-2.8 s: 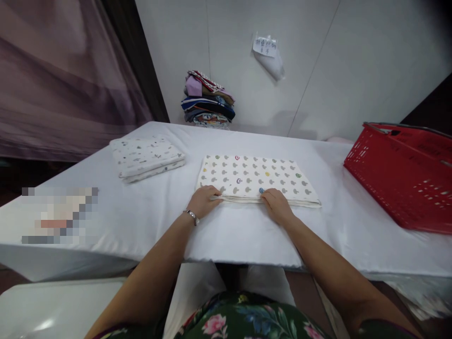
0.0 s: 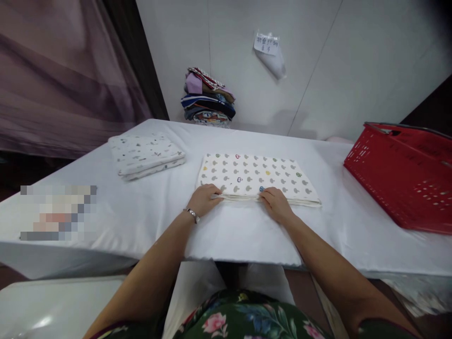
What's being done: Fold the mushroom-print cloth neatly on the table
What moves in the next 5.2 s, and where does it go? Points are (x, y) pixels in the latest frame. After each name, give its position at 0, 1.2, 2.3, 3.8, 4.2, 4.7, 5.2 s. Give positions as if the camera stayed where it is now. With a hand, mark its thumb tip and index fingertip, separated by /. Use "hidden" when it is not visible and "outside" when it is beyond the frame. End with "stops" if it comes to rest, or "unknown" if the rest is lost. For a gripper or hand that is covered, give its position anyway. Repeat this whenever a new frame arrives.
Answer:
left hand: (222, 198)/(221, 196) (222, 199)/(224, 194) (256, 194)/(254, 194) (256, 198)/(254, 199) stops
right hand: (262, 197)/(259, 196) (262, 196)/(260, 197) (266, 197)/(262, 191) (307, 192)/(311, 197) (307, 192)/(310, 192) (276, 176)/(279, 169) (235, 167)/(235, 158)

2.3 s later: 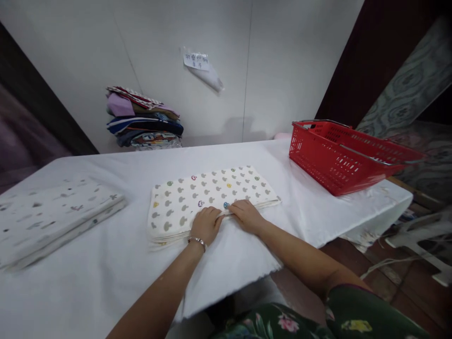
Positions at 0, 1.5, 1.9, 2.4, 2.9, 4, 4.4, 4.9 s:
right hand: (233, 214)/(227, 209) (269, 194)/(273, 197) (269, 193)/(272, 192) (239, 188)/(240, 179) (195, 191)/(193, 181) (183, 204)/(181, 194) (231, 180)/(233, 171) (248, 180)/(250, 175)

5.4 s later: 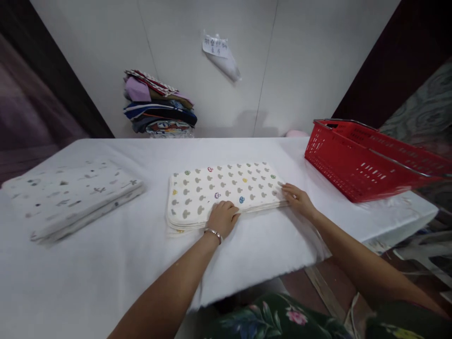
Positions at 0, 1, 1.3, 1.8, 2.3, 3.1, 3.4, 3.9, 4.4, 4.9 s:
mushroom-print cloth: (227, 190) (227, 191) (227, 191) (228, 191) (229, 192) (235, 194) stops
left hand: (238, 213)/(238, 213) (239, 213)/(238, 212) (239, 213)/(239, 212) (239, 213)/(239, 213) (239, 213)/(239, 213) (241, 217)/(240, 216) (239, 219)/(239, 216) (221, 223)/(217, 226) (191, 207)/(189, 203) (194, 207)/(185, 199)
right hand: (285, 192)/(280, 189) (295, 199)/(292, 198) stops

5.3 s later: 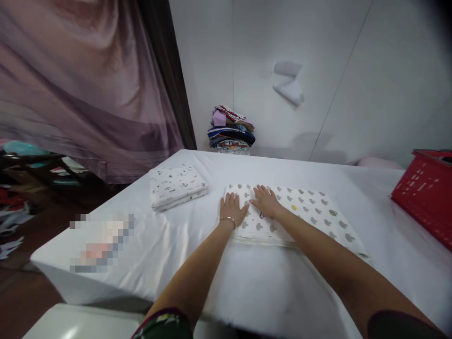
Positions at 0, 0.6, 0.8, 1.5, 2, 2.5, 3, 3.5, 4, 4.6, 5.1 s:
right hand: (251, 200)/(253, 190) (259, 199)/(261, 189) (293, 201)/(297, 192) (318, 206)/(320, 199) (346, 238)/(345, 226) (353, 241)/(351, 229) (352, 242)/(356, 231) (350, 241)/(356, 231) (323, 240)/(321, 224) (287, 224)/(285, 212) (239, 198)/(241, 189)

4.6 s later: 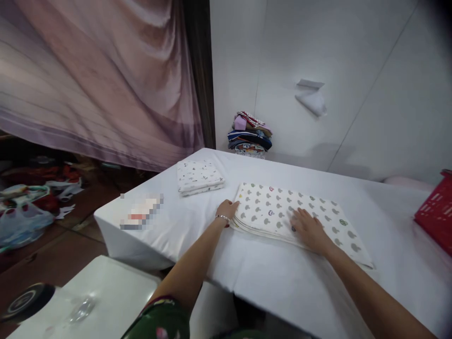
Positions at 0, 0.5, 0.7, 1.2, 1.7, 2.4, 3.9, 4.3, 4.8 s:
mushroom-print cloth: (293, 216) (289, 216) (287, 215) (284, 212) (286, 213) (287, 213) (291, 213) stops
left hand: (238, 202)/(232, 204) (236, 205)/(233, 206) (236, 205)/(233, 206) (235, 204)/(232, 204) (235, 203)/(232, 203) (237, 204)/(233, 203) (279, 230)/(277, 233) stops
right hand: (293, 222)/(293, 213) (251, 194)/(253, 187) (248, 193)/(251, 187) (247, 199)/(251, 190) (272, 199)/(277, 192) (313, 227)/(313, 219) (296, 234)/(292, 238) (293, 238)/(290, 237) (294, 236)/(289, 235)

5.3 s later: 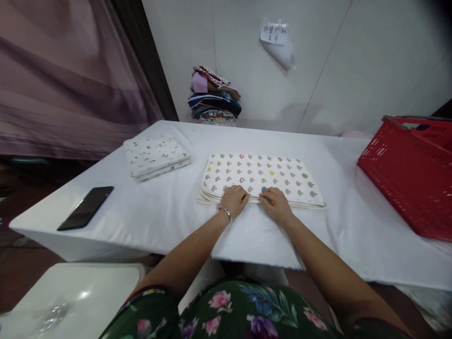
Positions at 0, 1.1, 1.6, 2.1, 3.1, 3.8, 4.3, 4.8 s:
left hand: (249, 195)/(247, 199) (250, 197)/(247, 199) (251, 203)/(248, 200) (250, 201)/(248, 200) (247, 200)/(247, 202) (238, 198)/(244, 198) (225, 198)/(232, 198) (211, 199)/(214, 196)

